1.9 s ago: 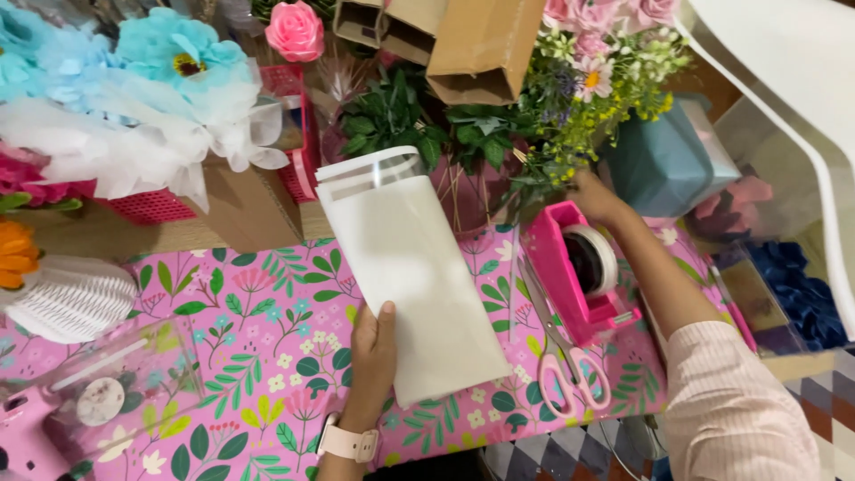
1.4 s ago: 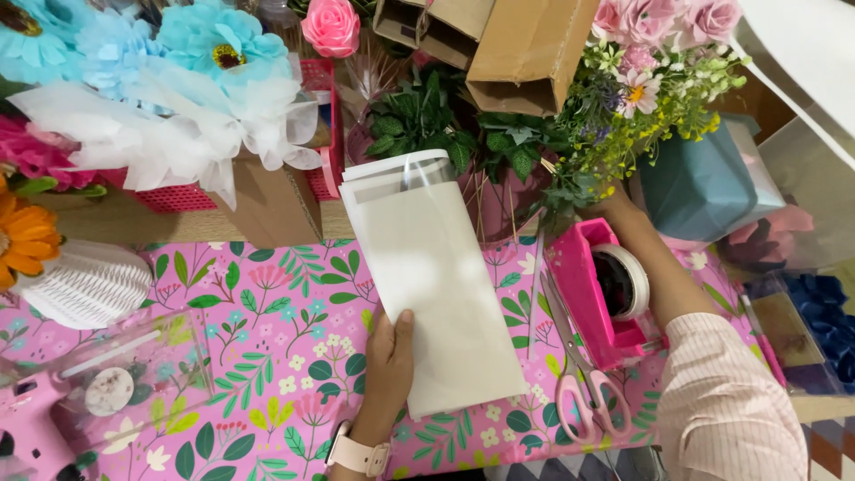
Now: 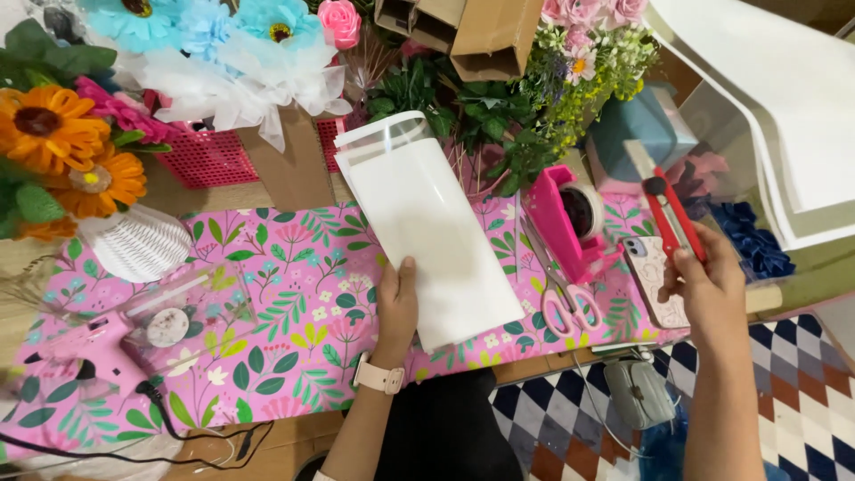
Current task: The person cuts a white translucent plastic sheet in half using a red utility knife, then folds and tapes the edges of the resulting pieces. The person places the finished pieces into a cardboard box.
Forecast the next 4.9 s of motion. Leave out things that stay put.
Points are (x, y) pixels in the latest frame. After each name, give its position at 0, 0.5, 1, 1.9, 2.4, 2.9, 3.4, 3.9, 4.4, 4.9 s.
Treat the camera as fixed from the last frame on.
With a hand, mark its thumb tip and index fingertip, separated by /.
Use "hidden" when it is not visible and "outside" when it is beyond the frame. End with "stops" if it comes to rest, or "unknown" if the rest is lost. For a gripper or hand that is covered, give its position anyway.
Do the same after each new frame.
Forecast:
red utility knife: (667, 211) (522, 337) (513, 334) (483, 311) (480, 312) (505, 354) (504, 365) (519, 355) (501, 346) (474, 308)
folded white translucent plastic sheet stack: (427, 234) (356, 259) (384, 270) (421, 235) (404, 242) (401, 255) (422, 288) (459, 319) (438, 266) (423, 228)
left hand: (408, 266)/(414, 260) (331, 328)/(346, 322) (354, 324)/(372, 320) (365, 301)/(372, 279) (364, 289)/(369, 264) (375, 282)/(375, 262) (388, 307)/(383, 270) (403, 356)/(407, 332) (378, 310)/(390, 326) (362, 268)/(367, 264)
right hand: (682, 252)/(688, 227) (537, 314)/(504, 311) (522, 319)/(500, 307) (447, 308)/(461, 289) (448, 305)/(463, 301) (474, 348)/(481, 330) (476, 358)/(479, 343) (481, 340)/(501, 338) (460, 347)/(483, 341) (434, 300)/(448, 285)

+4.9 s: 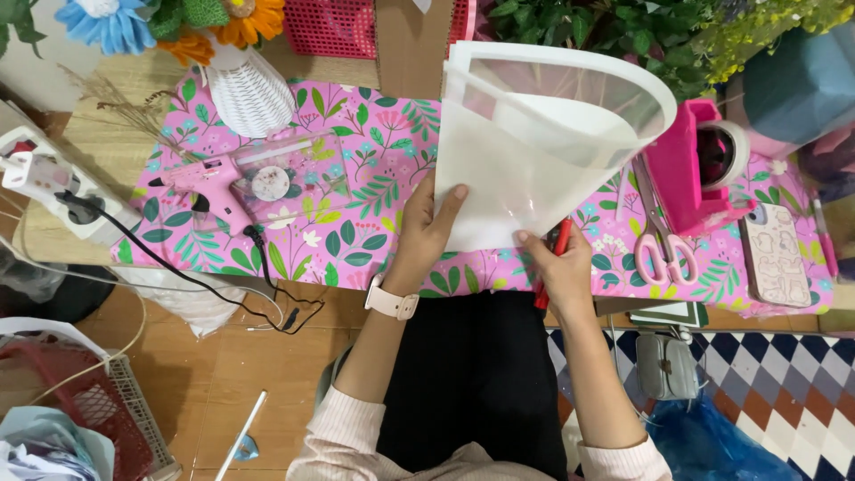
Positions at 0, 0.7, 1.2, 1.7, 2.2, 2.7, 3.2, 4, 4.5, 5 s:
red utility knife: (557, 250) (560, 291) (553, 296) (569, 337) (528, 379) (528, 364) (543, 374) (566, 376) (575, 370) (578, 365)
folded white translucent plastic sheet stack: (532, 150) (488, 179) (489, 186) (487, 189) (484, 195) (482, 200) stops
left hand: (465, 177)/(467, 175) (465, 184)/(459, 190) (454, 196)/(450, 168) (464, 191)/(469, 170) (483, 192)/(468, 173) (501, 200)/(485, 171) (503, 201)/(484, 170) (508, 206)/(486, 175) stops
right hand: (515, 232)/(533, 221) (529, 282)/(543, 263) (521, 276)/(541, 254) (574, 318)/(550, 306) (510, 356)/(519, 355) (516, 322)/(508, 321) (529, 330)/(518, 338) (544, 338)/(527, 339) (552, 336)/(535, 340) (552, 327)/(538, 332)

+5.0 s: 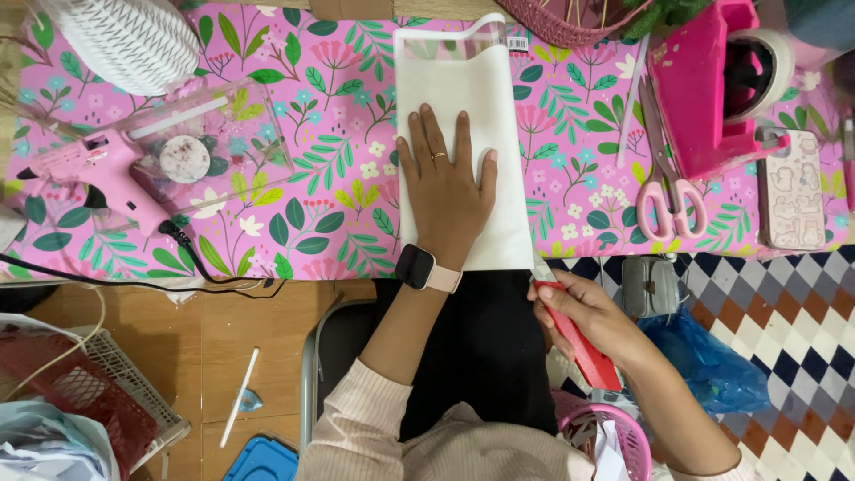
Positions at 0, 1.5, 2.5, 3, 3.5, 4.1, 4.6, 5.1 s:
red utility knife: (572, 331) (582, 299) (562, 276) (559, 266) (550, 213) (546, 137) outside outside
right hand: (543, 291)/(527, 295) (553, 304)/(560, 257) (546, 278)/(554, 252) (546, 268)/(555, 240) (535, 219)/(548, 192) (536, 146)/(547, 119) (628, 11)/outside outside

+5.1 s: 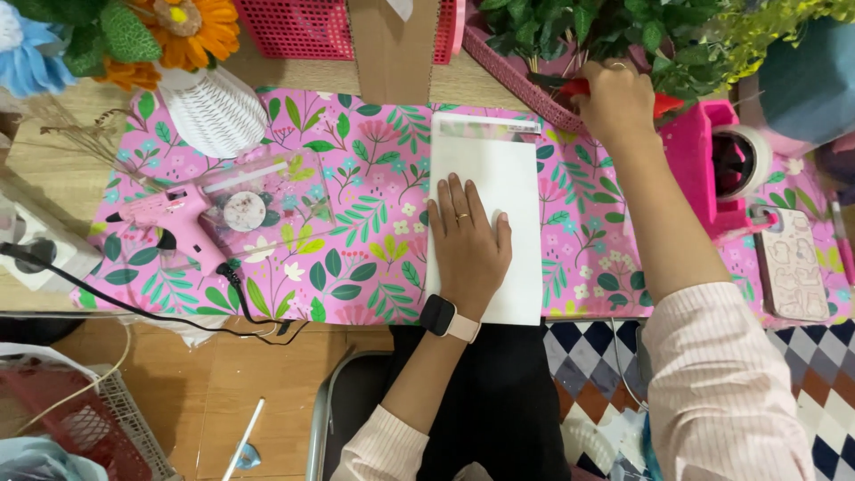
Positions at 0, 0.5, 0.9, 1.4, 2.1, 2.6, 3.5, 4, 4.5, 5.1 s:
red utility knife: (608, 94) (595, 108) stops
folded white translucent plastic sheet stack: (485, 218) (486, 223) (488, 221) (498, 222) (493, 238) stops
cut translucent plastic piece: hidden hidden hidden hidden (537, 213) (465, 242) (494, 247) (400, 291) (244, 355) (349, 312)
left hand: (500, 213)/(469, 182) (470, 207)/(466, 184) (396, 284)/(420, 266) (392, 311)/(406, 291) (504, 352)/(515, 318) (490, 321)/(503, 290) (411, 319)/(447, 299) (335, 335)/(350, 316) (298, 354)/(317, 345) (355, 336)/(351, 334)
right hand: (577, 95)/(584, 84) (568, 316)/(560, 324) (536, 317)/(553, 302) (578, 291)/(573, 302) (564, 298)/(535, 282) (534, 330)/(501, 326) (472, 355)/(450, 339) (488, 357)/(485, 316) (507, 322)/(505, 320) (499, 330)/(505, 324)

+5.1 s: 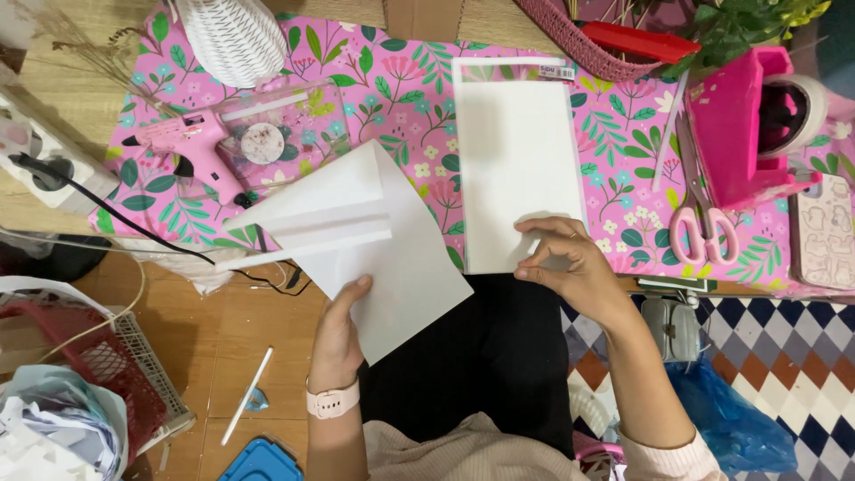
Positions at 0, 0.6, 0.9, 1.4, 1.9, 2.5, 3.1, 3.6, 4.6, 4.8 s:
folded white translucent plastic sheet stack: (518, 166) (518, 166) (508, 154) (503, 160) (287, 205) (150, 146) (130, 171) (169, 147) (113, 160) (113, 160)
cut translucent plastic piece: (363, 247) (390, 254) (436, 261) (446, 289) (177, 406) (174, 366) (198, 329) (4, 178) (412, 244) (408, 207)
cut translucent plastic piece: hidden hidden hidden hidden hidden hidden (223, 149) (113, 65) (563, 201) (609, 209)
left hand: (369, 269)/(365, 270) (401, 279)/(393, 259) (462, 272)/(436, 246) (446, 266)/(451, 247) (189, 408)/(222, 382) (216, 332)/(241, 262) (139, 262)/(166, 216) (32, 169)/(69, 125) (371, 249)/(374, 246) (420, 252)/(429, 231)
right hand: (513, 271)/(519, 266) (559, 217)/(593, 218) (560, 220)/(585, 215) (565, 210)/(571, 189) (429, 227)/(416, 174) (284, 119)/(278, 95) (289, 153)/(298, 136) (241, 92)/(238, 74) (618, 244)/(630, 210) (653, 266)/(668, 236)

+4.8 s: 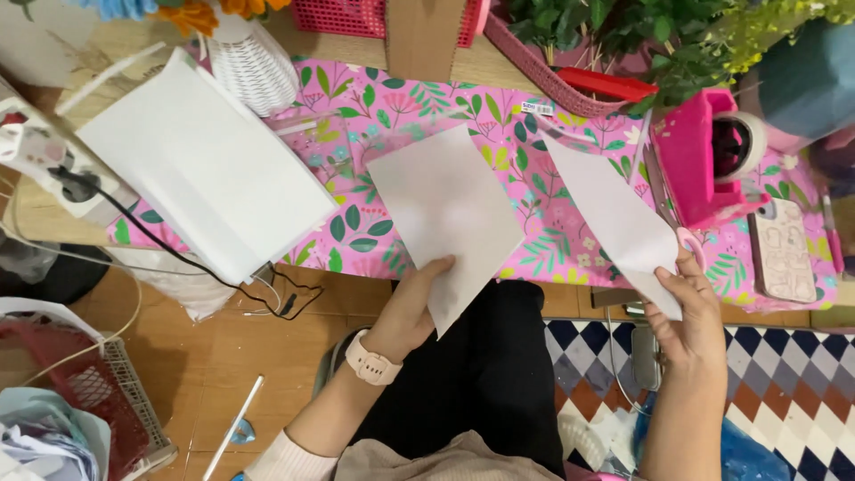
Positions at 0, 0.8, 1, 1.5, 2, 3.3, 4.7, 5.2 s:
folded white translucent plastic sheet stack: (204, 163) (188, 166) (243, 193) (258, 195) (290, 238) (252, 187) (552, 306) (526, 223)
cut translucent plastic piece: (615, 220) (514, 200) (501, 199) (469, 206) (469, 206) (469, 206) (469, 206) hidden
left hand: (451, 256)/(456, 240) (337, 238)/(304, 221) (314, 229)/(286, 210) (313, 204)/(297, 188) (209, 105)/(245, 194) (237, 208)/(216, 182) (526, 241)/(551, 229) (513, 156)/(516, 161)
right hand: (656, 271)/(666, 246) (562, 245)/(556, 205) (489, 229)/(475, 211) (352, 292)/(393, 264) (397, 269)/(371, 230) (267, 151)/(292, 132) (583, 268)/(564, 235) (593, 253)/(580, 203)

